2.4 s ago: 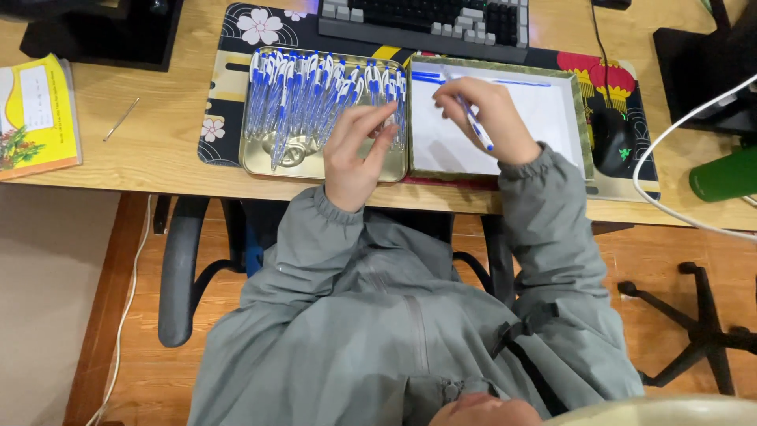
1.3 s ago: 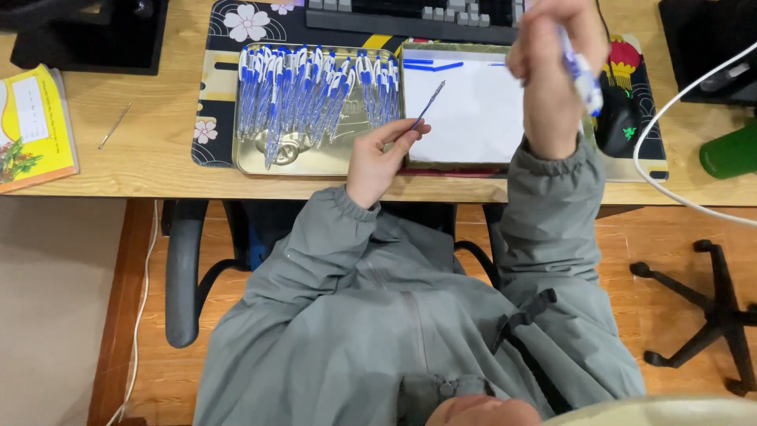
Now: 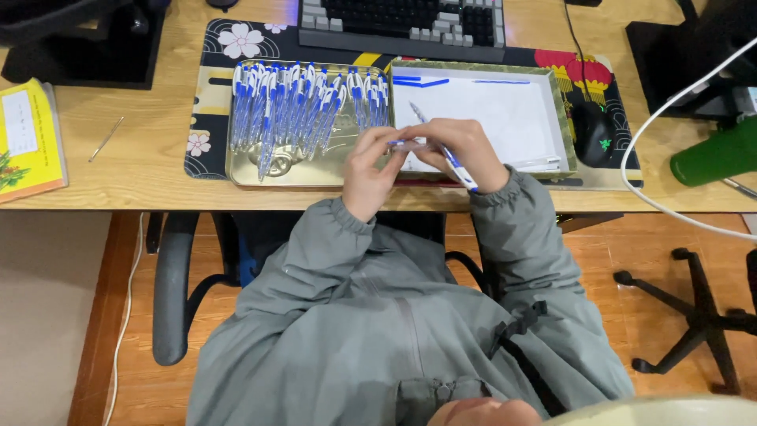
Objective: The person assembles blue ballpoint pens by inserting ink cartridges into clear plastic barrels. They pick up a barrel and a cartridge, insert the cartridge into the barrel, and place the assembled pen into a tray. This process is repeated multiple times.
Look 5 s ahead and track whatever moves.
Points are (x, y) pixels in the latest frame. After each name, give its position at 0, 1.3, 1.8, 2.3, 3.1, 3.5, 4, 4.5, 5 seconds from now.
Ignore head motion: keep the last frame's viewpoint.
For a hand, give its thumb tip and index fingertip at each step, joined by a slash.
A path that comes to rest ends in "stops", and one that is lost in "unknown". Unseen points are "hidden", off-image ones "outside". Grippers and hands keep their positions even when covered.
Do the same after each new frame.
blue and white ballpoint pen: (446, 150) (536, 143) (508, 134) (482, 137) (457, 157) (468, 157) (479, 186) (470, 187) (449, 177)
clear pen barrel: (408, 144) (534, 156) hidden hidden hidden hidden hidden hidden hidden
clear-barrelled ballpoint pen: hidden (327, 106) (323, 112) (338, 101) (414, 157) (377, 131) (407, 144) (411, 143) (406, 150)
left hand: (404, 146)/(407, 131) (335, 140)/(331, 124) (330, 143)/(327, 134) (326, 129)/(329, 120) (408, 169)/(408, 150) (376, 148)/(377, 130) (411, 150)/(397, 137) (412, 152)/(400, 140) (412, 147)/(410, 137)
right hand: (409, 144)/(401, 135) (510, 144)/(508, 135) (478, 131)/(473, 120) (454, 127)/(443, 126) (429, 153)/(421, 130) (449, 134)/(447, 106) (425, 154)/(429, 147) (419, 152)/(417, 148) (418, 151)/(416, 143)

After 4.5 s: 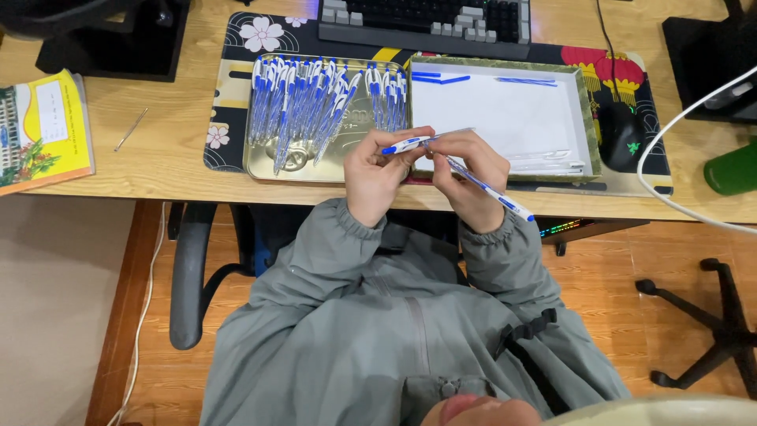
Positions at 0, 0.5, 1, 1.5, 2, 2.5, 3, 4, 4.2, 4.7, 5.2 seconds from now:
blue and white ballpoint pen: (485, 187) (463, 176) (510, 146) (497, 144) (469, 165) (462, 162) (440, 97) (490, 136) (487, 131) (513, 122) (530, 125)
clear-barrelled ballpoint pen: (426, 140) (420, 147) (398, 123) (368, 103) (376, 118) (380, 117) (389, 128) (469, 106) (465, 103) (501, 84) (518, 114)
blue pen grip piece: hidden (439, 155) (487, 112) (447, 168) (443, 167) (450, 148) hidden hidden hidden hidden hidden
thin blue ink cartridge: hidden hidden hidden hidden hidden hidden hidden (416, 133) (417, 133) (387, 143) (392, 141)
left hand: (426, 149)/(414, 136) (426, 144)/(425, 134) (394, 127)/(395, 115) (372, 110)/(362, 89) (374, 115)/(364, 95) (377, 114)/(367, 92) (379, 116)/(372, 96) (434, 151)/(437, 146) (427, 138)/(428, 136) (390, 125)/(393, 115) (400, 146)/(395, 133)
right hand: (433, 150)/(431, 145) (432, 149)/(430, 140) (475, 116)/(478, 105) (460, 121)/(453, 117) (440, 171)/(438, 161) (451, 163)/(445, 156) (445, 80)/(438, 80) (461, 104)/(457, 101) (462, 99)/(456, 104) (490, 83)/(482, 81) (509, 123)/(511, 111)

